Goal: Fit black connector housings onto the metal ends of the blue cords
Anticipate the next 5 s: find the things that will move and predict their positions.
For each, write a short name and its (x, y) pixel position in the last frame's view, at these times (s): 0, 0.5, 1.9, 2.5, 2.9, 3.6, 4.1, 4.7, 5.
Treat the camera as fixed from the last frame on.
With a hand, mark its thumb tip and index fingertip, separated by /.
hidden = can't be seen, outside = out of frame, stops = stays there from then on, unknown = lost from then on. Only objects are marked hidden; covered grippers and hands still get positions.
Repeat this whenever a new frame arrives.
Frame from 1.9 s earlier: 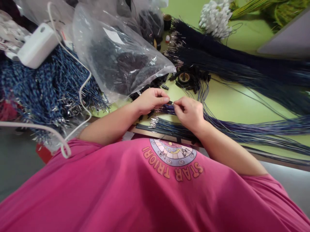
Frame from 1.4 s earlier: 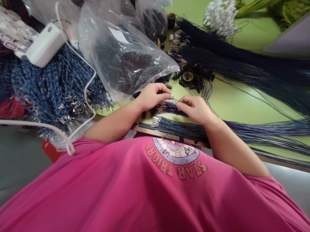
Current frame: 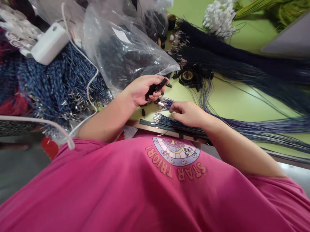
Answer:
black connector housing: (164, 82) (169, 89) (171, 92) (172, 93) (172, 96) (169, 98) (172, 96) (175, 100) hidden
blue cord pair with metal ends: hidden (181, 92) (187, 92) (185, 94) (178, 98) (178, 99) (179, 98) (178, 100) (201, 87)
left hand: (164, 81)/(167, 84) (172, 93)/(170, 90) (170, 95)/(172, 91) (171, 96)/(172, 91) (170, 100)/(172, 95) (167, 100)/(169, 96) (170, 98)/(171, 93) (173, 102)/(173, 98) (171, 94)/(172, 90)
right hand: (174, 115)/(171, 115) (182, 96)/(181, 98) (184, 96)/(183, 100) (184, 97)/(183, 101) (180, 97)/(178, 101) (183, 100)/(181, 100) (182, 98)/(182, 101) (180, 101)/(177, 106) (201, 84)/(198, 84)

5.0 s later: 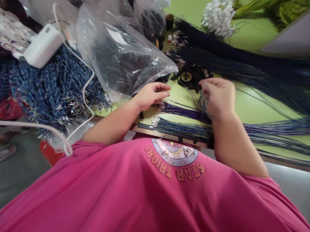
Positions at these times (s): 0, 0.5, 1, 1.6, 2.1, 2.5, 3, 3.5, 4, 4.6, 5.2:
black connector housing: hidden hidden (166, 98) (167, 96) (170, 97) (172, 96) (172, 99) (166, 100) (171, 98) (174, 98) (177, 104)
left hand: (169, 97)/(170, 92) (171, 95)/(167, 95) (171, 88)/(168, 95) (172, 86)/(165, 96) (173, 88)/(167, 97) (174, 91)/(173, 94) (171, 97)/(172, 96) (166, 97)/(168, 97) (170, 98)/(172, 95) (173, 98)/(175, 96) (174, 104)/(176, 101)
right hand: (200, 86)/(197, 86) (182, 102)/(178, 95) (180, 102)/(177, 105) (181, 102)/(178, 105) (180, 103)/(177, 105) (182, 101)/(179, 104) (178, 100)/(176, 103) (185, 100)/(182, 101) (182, 101)/(181, 104) (181, 105)/(180, 107) (181, 106)/(180, 110)

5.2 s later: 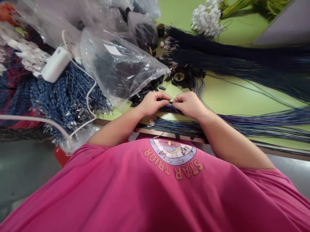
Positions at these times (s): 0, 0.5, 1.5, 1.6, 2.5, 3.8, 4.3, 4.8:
black connector housing: (170, 102) (171, 97) (169, 83) (170, 84) hidden hidden hidden hidden
black connector housing: hidden hidden hidden hidden hidden (167, 103) (163, 96) (163, 97)
blue cord pair with metal ends: (173, 101) (176, 100) (177, 88) (178, 88) hidden hidden hidden hidden
left hand: (168, 103)/(170, 100) (171, 98)/(171, 96) (170, 81)/(167, 83) (167, 80)/(162, 88) (168, 93)/(162, 96) (167, 103)/(167, 102) (162, 95)/(164, 93) (163, 96)/(164, 94)
right hand: (175, 104)/(174, 108) (179, 94)/(180, 97) (174, 102)/(170, 104) (173, 102)/(169, 103) (174, 101)/(171, 105) (172, 104)/(172, 109) (163, 121)/(166, 120) (165, 114)/(164, 114)

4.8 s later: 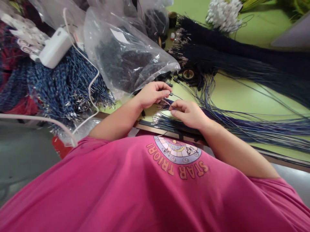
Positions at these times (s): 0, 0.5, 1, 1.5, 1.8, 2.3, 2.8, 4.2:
black connector housing: (170, 94) (171, 92) (172, 94) (175, 98) (176, 97) (178, 99) (177, 80) hidden
blue cord pair with metal ends: (177, 97) (177, 96) (179, 96) (178, 98) (180, 97) (180, 98) (183, 86) hidden
left hand: (170, 94)/(172, 91) (172, 93)/(171, 90) (172, 95)/(173, 92) (173, 99)/(174, 96) (174, 99)/(175, 96) (175, 100)/(177, 98) (178, 76)/(181, 74) (170, 93)/(172, 89)
right hand: (172, 113)/(170, 112) (179, 102)/(179, 105) (182, 99)/(179, 101) (180, 100)/(178, 104) (180, 100)/(180, 105) (180, 101)/(180, 106) (181, 96)/(177, 97) (183, 95)/(181, 96)

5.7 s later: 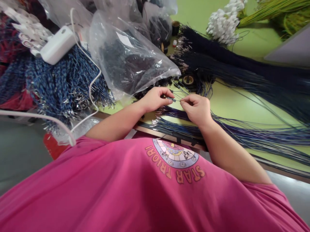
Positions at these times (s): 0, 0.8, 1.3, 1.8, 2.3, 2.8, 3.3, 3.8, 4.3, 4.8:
black connector housing: (173, 100) (174, 103) (172, 97) (174, 101) (177, 102) (175, 84) hidden hidden hidden hidden
blue cord pair with metal ends: (179, 101) (177, 103) (178, 100) (178, 101) (180, 103) (182, 90) hidden hidden hidden hidden
left hand: (172, 102)/(173, 98) (174, 105)/(174, 102) (171, 99)/(173, 96) (173, 104)/(173, 100) (174, 103)/(175, 99) (173, 85)/(175, 80) (162, 92)/(164, 90) (165, 94)/(168, 90) (167, 100)/(170, 96) (169, 103)/(171, 100)
right hand: (183, 102)/(180, 104) (180, 104)/(179, 108) (182, 102)/(178, 104) (180, 104)/(178, 108) (180, 103)/(178, 106) (176, 110)/(173, 112) (180, 108)/(177, 108) (183, 105)/(179, 105) (183, 103)/(178, 105) (180, 105)/(177, 108)

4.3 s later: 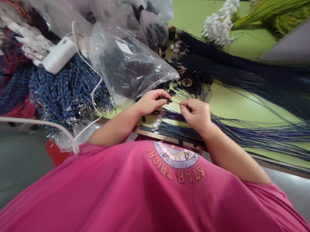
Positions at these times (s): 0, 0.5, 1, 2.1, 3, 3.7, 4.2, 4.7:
black connector housing: (170, 101) (171, 105) (171, 107) (169, 101) (170, 102) hidden hidden hidden
bunch of blue cords with metal ends: hidden hidden hidden (166, 117) (186, 102) (173, 104) (181, 100) (188, 97)
handful of black connector housings: hidden hidden hidden hidden hidden hidden (159, 94) (168, 96)
left hand: (167, 103)/(170, 99) (169, 106)/(171, 103) (169, 109)/(171, 106) (167, 104)/(169, 100) (168, 104)/(170, 101) (173, 88)/(177, 87) (164, 97)/(168, 90) (175, 95)/(170, 94)
right hand: (183, 105)/(178, 107) (180, 108)/(177, 110) (176, 109)/(174, 112) (169, 121)/(168, 124) (180, 106)/(182, 111) (176, 107)/(174, 109) (176, 107)/(174, 107) (182, 103)/(181, 103)

